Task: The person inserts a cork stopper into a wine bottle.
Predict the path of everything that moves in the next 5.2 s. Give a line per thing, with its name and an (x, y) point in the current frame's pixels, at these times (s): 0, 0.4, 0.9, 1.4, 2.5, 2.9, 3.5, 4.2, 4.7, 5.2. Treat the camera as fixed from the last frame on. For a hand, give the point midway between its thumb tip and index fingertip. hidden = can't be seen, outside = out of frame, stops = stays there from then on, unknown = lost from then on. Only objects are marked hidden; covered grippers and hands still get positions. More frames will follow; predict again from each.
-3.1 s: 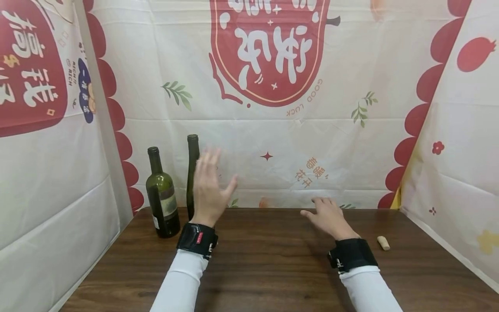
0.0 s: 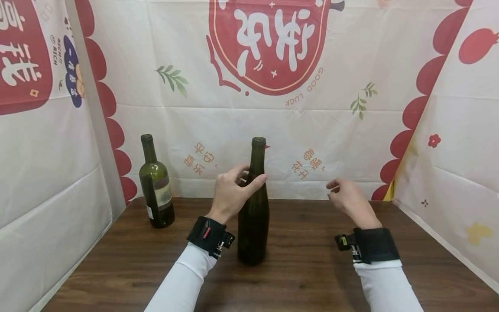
tall dark green wine bottle: (254, 208) (262, 212) (270, 219) (278, 224) stops
beige cork stopper: hidden hidden (315, 162) (316, 149) (289, 142) (285, 144) (285, 146) stops
left hand: (268, 175) (278, 178) (285, 186) (294, 192) stops
right hand: (336, 193) (332, 176) (325, 159) (325, 142) (300, 136) (296, 139) (295, 144) (300, 138) (292, 139) (291, 147)

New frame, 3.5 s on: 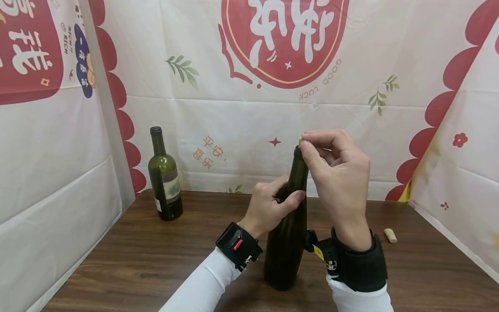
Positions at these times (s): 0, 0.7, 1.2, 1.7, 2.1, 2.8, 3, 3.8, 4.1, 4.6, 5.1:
tall dark green wine bottle: (290, 225) (290, 226) (290, 227) (290, 227) (291, 226) (294, 228) (295, 228) (298, 232) (298, 232) (298, 228) (305, 225)
beige cork stopper: (302, 143) (303, 144) (304, 144) (304, 144) (305, 144) (308, 146) (309, 147) (314, 147) (312, 147) (310, 145) (321, 145)
left hand: (308, 191) (309, 192) (308, 192) (309, 191) (309, 191) (312, 195) (313, 196) (315, 200) (315, 198) (314, 196) (292, 185)
right hand: (312, 141) (317, 134) (308, 135) (306, 144) (309, 147) (312, 149) (313, 148) (303, 149) (306, 158) (308, 163) (317, 160)

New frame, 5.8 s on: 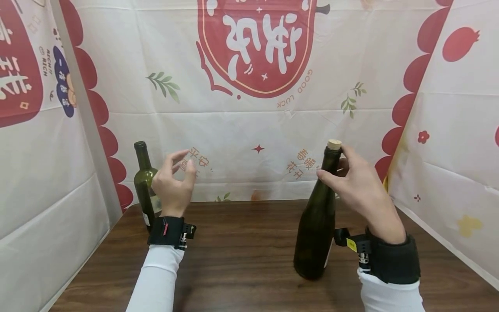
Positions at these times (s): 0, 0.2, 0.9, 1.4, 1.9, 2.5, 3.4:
tall dark green wine bottle: (319, 219) (329, 218) (361, 220) (387, 220) (410, 217) (416, 205) (418, 202)
shorter green wine bottle with label: (146, 191) (146, 191) (146, 191) (153, 190) (156, 190) (158, 187) (158, 191)
beige cork stopper: (334, 145) (347, 144) (386, 146) (417, 145) (446, 144) (451, 135) (454, 134)
left hand: (196, 156) (182, 155) (166, 155) (161, 164) (159, 170) (159, 169) (157, 174)
right hand: (331, 159) (344, 159) (383, 162) (416, 161) (443, 161) (452, 145) (458, 149)

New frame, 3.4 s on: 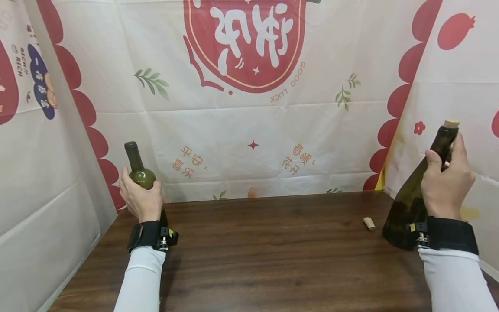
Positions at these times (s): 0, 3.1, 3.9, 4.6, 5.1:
shorter green wine bottle with label: (144, 192) (189, 192) (207, 196) (223, 206) (235, 213)
beige cork stopper: (369, 224) hidden hidden (308, 175) (284, 165)
left hand: (148, 174) (196, 164) (216, 168) (237, 179) (251, 189)
right hand: (456, 139) (368, 210) (335, 181) (316, 173) (294, 163)

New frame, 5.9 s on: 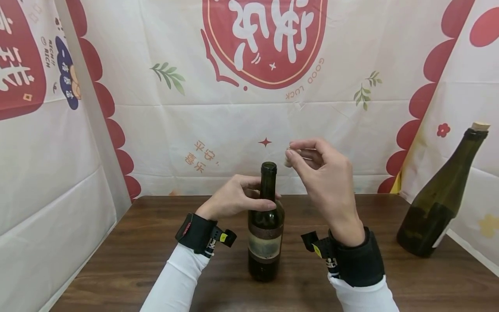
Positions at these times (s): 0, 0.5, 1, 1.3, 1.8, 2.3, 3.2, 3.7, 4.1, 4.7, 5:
shorter green wine bottle with label: (266, 225) (269, 232) (271, 234) stops
beige cork stopper: (288, 160) (283, 161) (275, 164) stops
left hand: (283, 200) (287, 206) (289, 208) (289, 207) (289, 207) (288, 207) (289, 208) (277, 212) (278, 216) (281, 215) (282, 214)
right hand: (297, 151) (291, 152) (286, 157) (285, 158) (284, 159) (282, 164) (280, 148) (274, 160) (279, 169) stops

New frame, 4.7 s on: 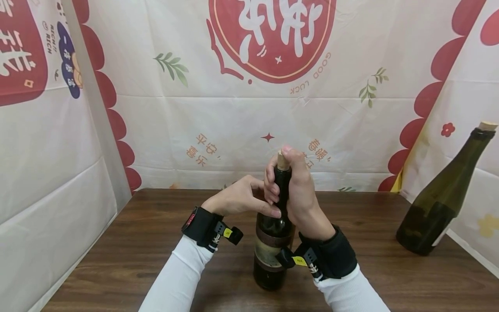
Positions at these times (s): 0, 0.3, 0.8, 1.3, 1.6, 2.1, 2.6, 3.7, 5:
shorter green wine bottle with label: (275, 231) (276, 232) (277, 232) (279, 233) (278, 232) (278, 232) (279, 231) (306, 207) (373, 193)
beige cork stopper: (283, 160) (284, 161) (286, 162) (287, 162) (285, 161) (286, 161) (286, 160) (319, 144) (398, 135)
left hand: (285, 210) (286, 210) (287, 209) (287, 211) (288, 211) (293, 207) (292, 206) (278, 187) (254, 175)
right hand: (287, 165) (288, 166) (289, 165) (289, 166) (286, 163) (281, 178) (284, 188) (316, 164) (397, 145)

